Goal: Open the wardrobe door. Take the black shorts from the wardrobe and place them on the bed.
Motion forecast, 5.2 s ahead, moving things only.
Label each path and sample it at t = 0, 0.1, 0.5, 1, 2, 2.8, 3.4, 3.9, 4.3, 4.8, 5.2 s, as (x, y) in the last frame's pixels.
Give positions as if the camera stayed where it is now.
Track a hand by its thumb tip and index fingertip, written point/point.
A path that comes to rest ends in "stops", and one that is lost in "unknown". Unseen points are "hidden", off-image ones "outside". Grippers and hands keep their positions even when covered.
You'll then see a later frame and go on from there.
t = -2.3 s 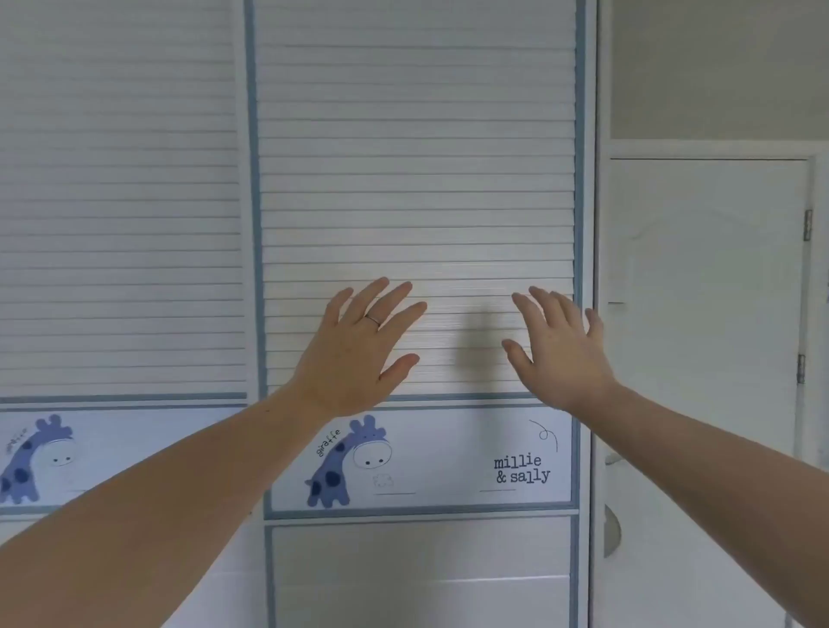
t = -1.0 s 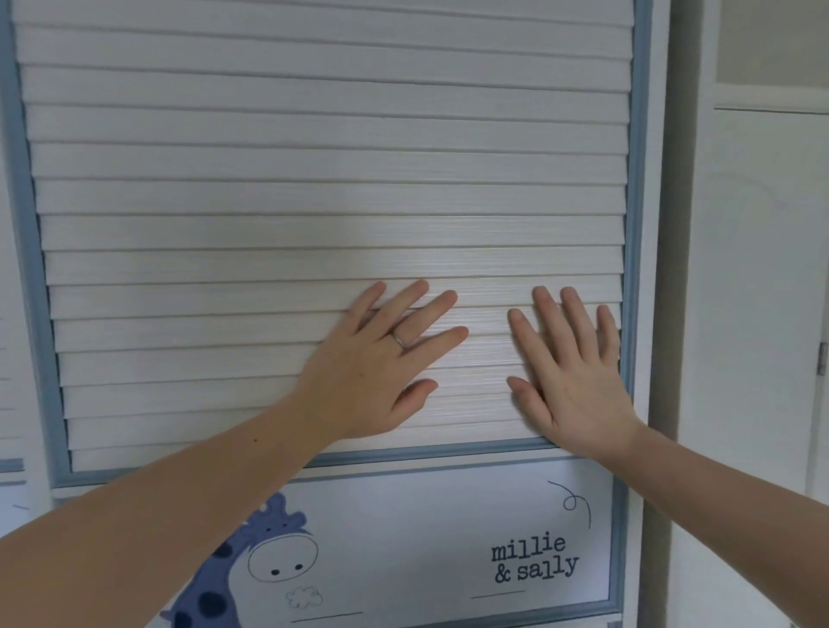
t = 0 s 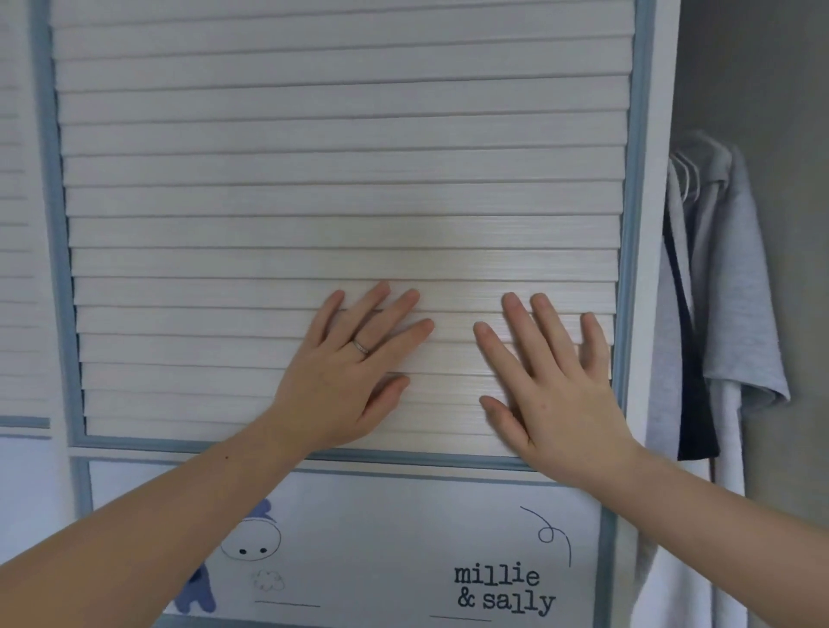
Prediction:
white louvered sliding wardrobe door: (347, 298) (331, 298) (270, 310) (189, 307) (44, 305) (16, 310) outside outside outside hidden hidden
black shorts on a white hanger: hidden hidden (482, 356) (482, 356) (482, 356) (482, 356) (482, 356) (482, 356) (482, 356) (566, 316) (555, 304)
left hand: (401, 363)/(418, 312) (385, 363)/(399, 311) (326, 363)/(327, 311) (244, 367)/(234, 311) (93, 366)/(64, 319) (66, 365)/(38, 318) (260, 250)/(246, 183) (502, 229)/(493, 194) (529, 219)/(515, 202) (536, 219)/(531, 208) (515, 206)/(507, 191)
right hand: (491, 388)/(491, 320) (474, 387)/(472, 322) (400, 384)/(393, 318) (313, 389)/(296, 316) (157, 391)/(139, 317) (122, 389)/(101, 314) (356, 243)/(352, 174) (558, 172)/(558, 135) (565, 160)/(570, 152) (571, 136)/(567, 136) (536, 115)/(541, 118)

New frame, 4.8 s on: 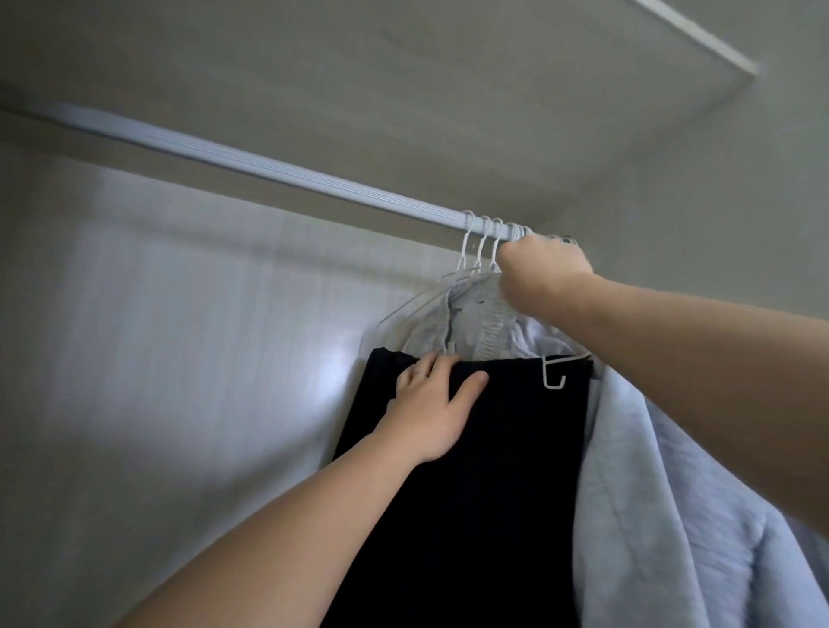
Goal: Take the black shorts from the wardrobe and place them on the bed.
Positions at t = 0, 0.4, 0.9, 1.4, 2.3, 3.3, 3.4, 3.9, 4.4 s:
black shorts on a white hanger: (473, 499) (460, 482) (486, 543) outside hidden hidden hidden hidden hidden
left hand: (479, 372)/(459, 353) (451, 349)/(431, 325) (478, 290)/(433, 239) outside unknown
right hand: (525, 268)/(514, 268) (485, 232)/(490, 238) (584, 243)/(602, 262) unknown

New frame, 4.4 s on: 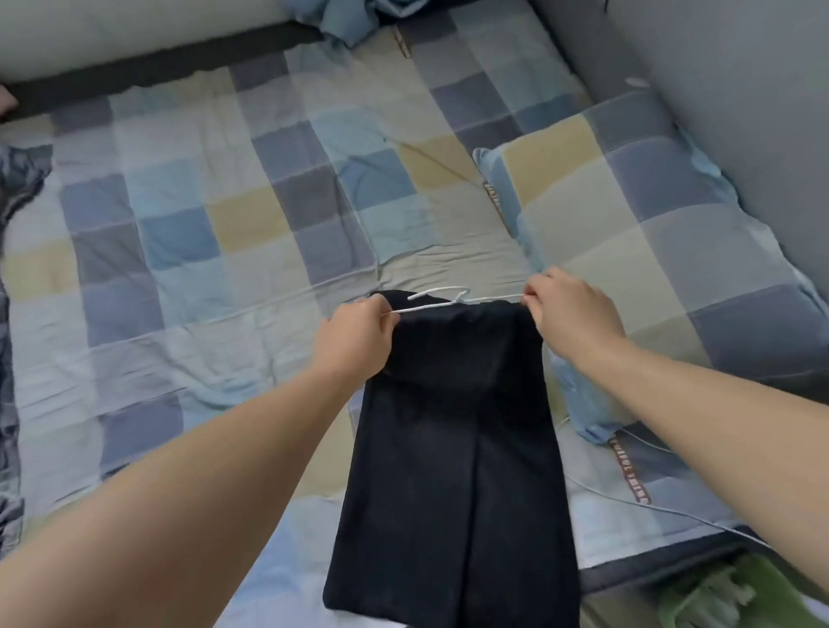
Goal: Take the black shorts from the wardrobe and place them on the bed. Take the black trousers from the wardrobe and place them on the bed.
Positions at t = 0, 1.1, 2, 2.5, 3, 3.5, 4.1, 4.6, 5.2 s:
black shorts on a white hanger: (456, 460) (425, 535) stops
left hand: (389, 309)/(382, 322) (354, 558)/(330, 425) unknown
right hand: (528, 289)/(530, 295) (552, 601)/(619, 469) unknown

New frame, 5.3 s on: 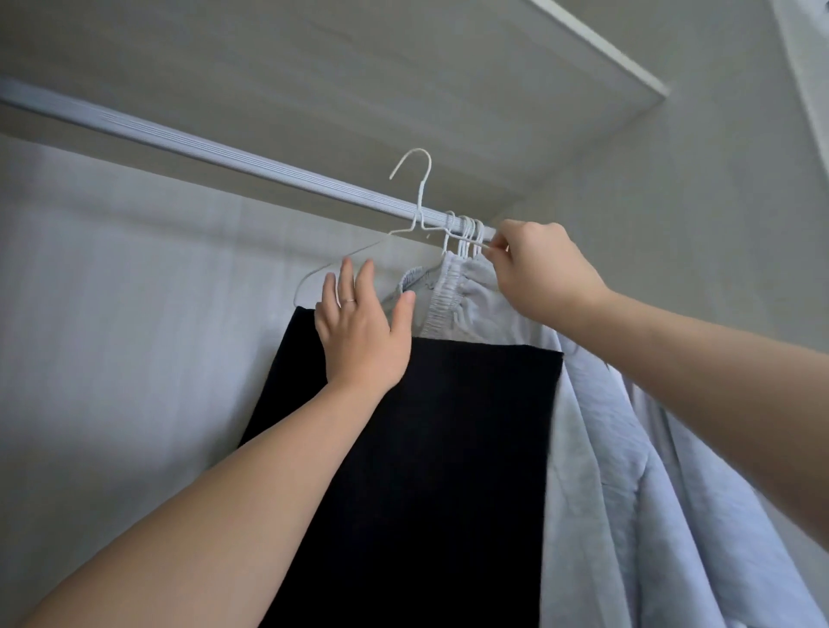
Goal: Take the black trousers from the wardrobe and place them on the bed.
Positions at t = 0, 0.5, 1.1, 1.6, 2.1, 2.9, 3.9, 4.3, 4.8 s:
black trousers on a white hanger: (427, 486) outside hidden hidden hidden hidden hidden hidden hidden
left hand: (404, 291)/(367, 261) (538, 282)/(503, 237) unknown
right hand: (499, 245)/(502, 260) (803, 274)/(803, 297) unknown

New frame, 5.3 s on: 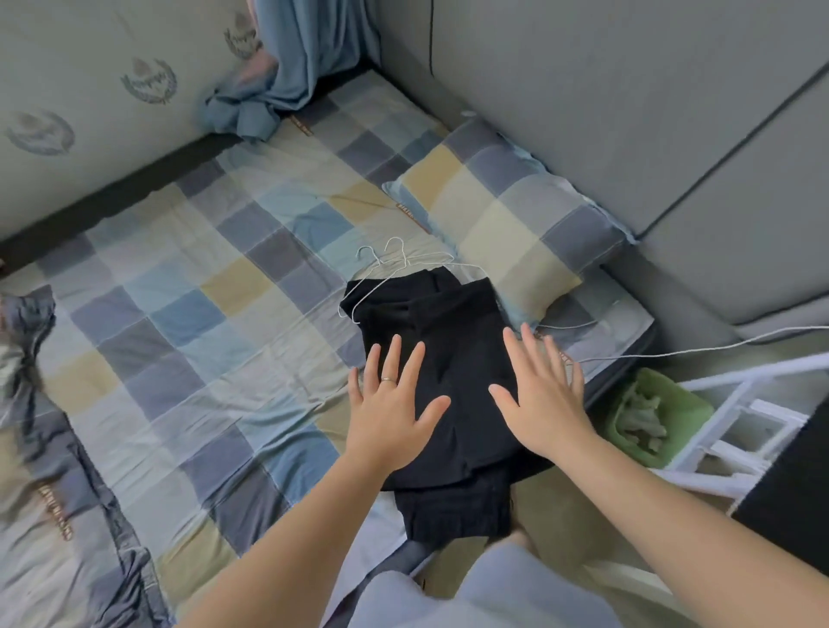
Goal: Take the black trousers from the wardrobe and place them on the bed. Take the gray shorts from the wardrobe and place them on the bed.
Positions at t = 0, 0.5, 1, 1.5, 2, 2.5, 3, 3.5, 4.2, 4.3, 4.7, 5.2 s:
left hand: (442, 392)/(419, 340) (655, 524)/(651, 421) unknown
right hand: (495, 377)/(513, 324) (723, 561)/(826, 511) unknown

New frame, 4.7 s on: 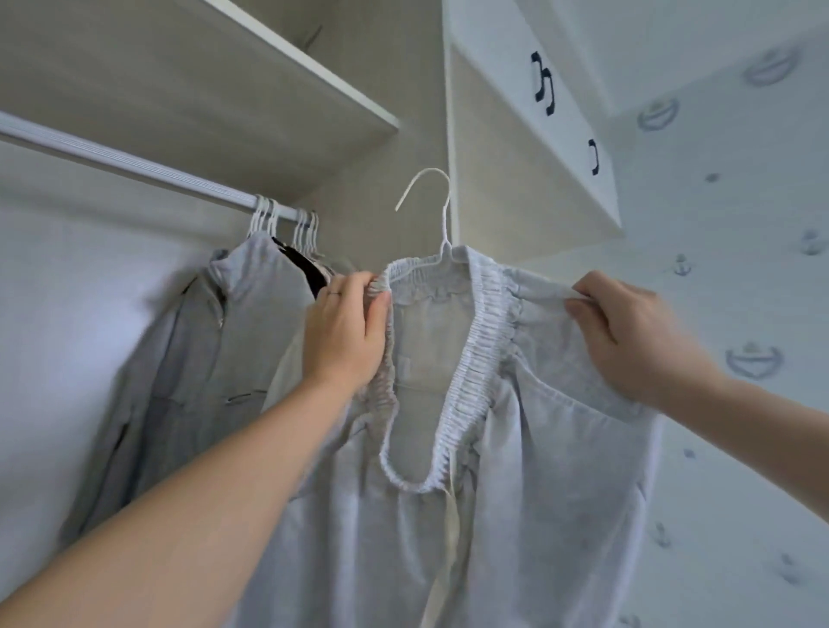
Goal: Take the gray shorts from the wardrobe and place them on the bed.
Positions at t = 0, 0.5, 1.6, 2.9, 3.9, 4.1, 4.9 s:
gray drawstring shorts on a white hanger: (453, 466) outside hidden hidden hidden hidden hidden
left hand: (380, 292)/(372, 289) outside unknown
right hand: (573, 299)/(576, 309) outside unknown

